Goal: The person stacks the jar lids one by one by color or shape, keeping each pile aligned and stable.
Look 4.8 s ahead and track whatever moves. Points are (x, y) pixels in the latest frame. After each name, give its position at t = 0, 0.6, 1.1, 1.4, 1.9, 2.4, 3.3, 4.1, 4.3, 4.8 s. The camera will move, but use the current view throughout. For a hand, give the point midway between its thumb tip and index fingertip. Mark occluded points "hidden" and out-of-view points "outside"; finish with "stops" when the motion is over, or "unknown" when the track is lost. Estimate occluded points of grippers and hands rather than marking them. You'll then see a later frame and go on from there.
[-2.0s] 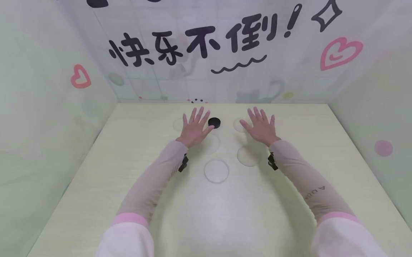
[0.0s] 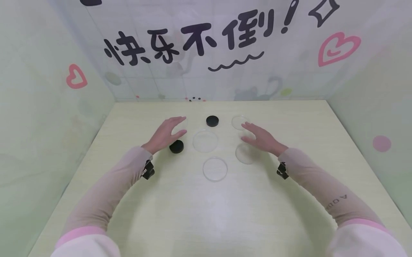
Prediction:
large clear round lid: (215, 169) (215, 169) (215, 169) (215, 169) (215, 169) (215, 170) (215, 170) (213, 166) (213, 163) (210, 150)
left hand: (186, 124) (203, 150) (207, 158) (207, 161) (207, 162) (207, 162) (206, 163) (205, 158) (204, 154) (202, 142)
right hand: (244, 131) (228, 141) (219, 152) (218, 156) (218, 157) (218, 158) (222, 161) (222, 156) (222, 153) (219, 142)

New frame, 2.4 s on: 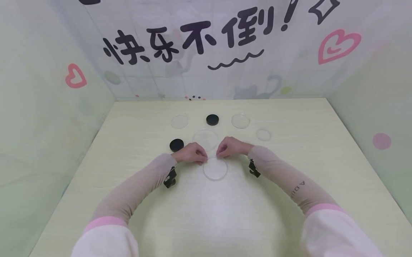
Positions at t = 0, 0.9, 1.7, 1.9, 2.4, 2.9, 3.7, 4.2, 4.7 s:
large clear round lid: (215, 168) (215, 169) (214, 165) (213, 162) (210, 149) (208, 141) stops
left hand: (207, 161) (206, 162) (205, 157) (204, 153) (202, 141) (199, 133) stops
right hand: (219, 157) (222, 159) (222, 155) (222, 152) (219, 141) (215, 133) stops

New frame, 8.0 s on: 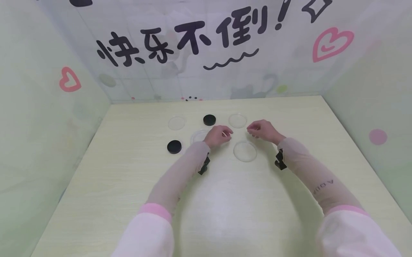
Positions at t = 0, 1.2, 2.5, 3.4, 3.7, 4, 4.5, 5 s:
medium clear round lid: (245, 151) (245, 151) (244, 152) (243, 153) (243, 154) (240, 152) (234, 148) (224, 145)
left hand: (232, 136) (238, 144) (237, 146) (237, 147) (236, 147) (234, 145) (227, 141) (217, 138)
right hand: (250, 131) (249, 141) (250, 144) (250, 145) (250, 145) (248, 144) (241, 140) (231, 137)

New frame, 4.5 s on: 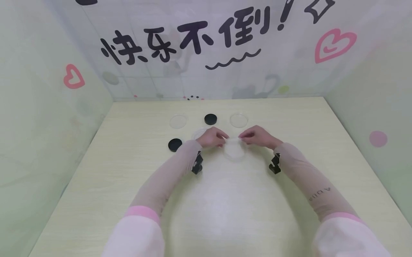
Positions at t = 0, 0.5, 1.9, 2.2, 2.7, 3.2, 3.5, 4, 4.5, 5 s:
medium clear round lid: (234, 148) (225, 145) (204, 137) stops
left hand: (228, 140) (218, 137) (197, 130) stops
right hand: (242, 139) (232, 136) (211, 129) stops

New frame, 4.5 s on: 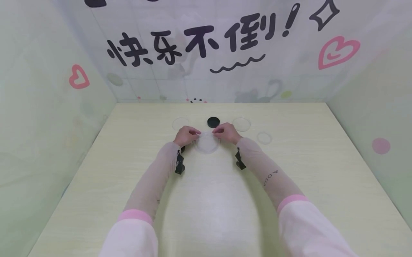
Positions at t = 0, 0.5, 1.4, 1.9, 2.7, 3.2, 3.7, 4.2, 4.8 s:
left hand: (200, 135) (199, 133) (197, 134) (205, 130) (231, 125) (237, 123) stops
right hand: (215, 134) (217, 134) (219, 135) (224, 133) (240, 124) (246, 119) (251, 118) (251, 121) (250, 122)

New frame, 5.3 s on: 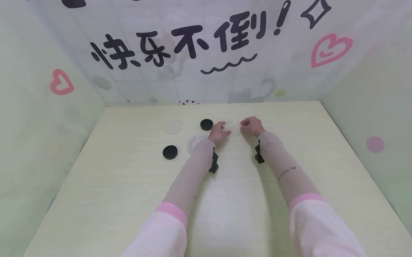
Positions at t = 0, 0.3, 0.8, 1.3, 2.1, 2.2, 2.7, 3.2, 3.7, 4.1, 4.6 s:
smaller clear round lid: (232, 128) (231, 130) (232, 133) (233, 135) (231, 130) (229, 129) (218, 128) (205, 132) (200, 139) (199, 143) (199, 144)
left hand: (229, 126) (228, 128) (227, 132) (226, 132) (224, 127) (222, 127) (211, 126) (197, 130) (192, 136) (191, 139) (191, 141)
right hand: (242, 125) (242, 128) (242, 131) (242, 131) (242, 126) (240, 125) (229, 125) (215, 129) (210, 136) (208, 139) (209, 140)

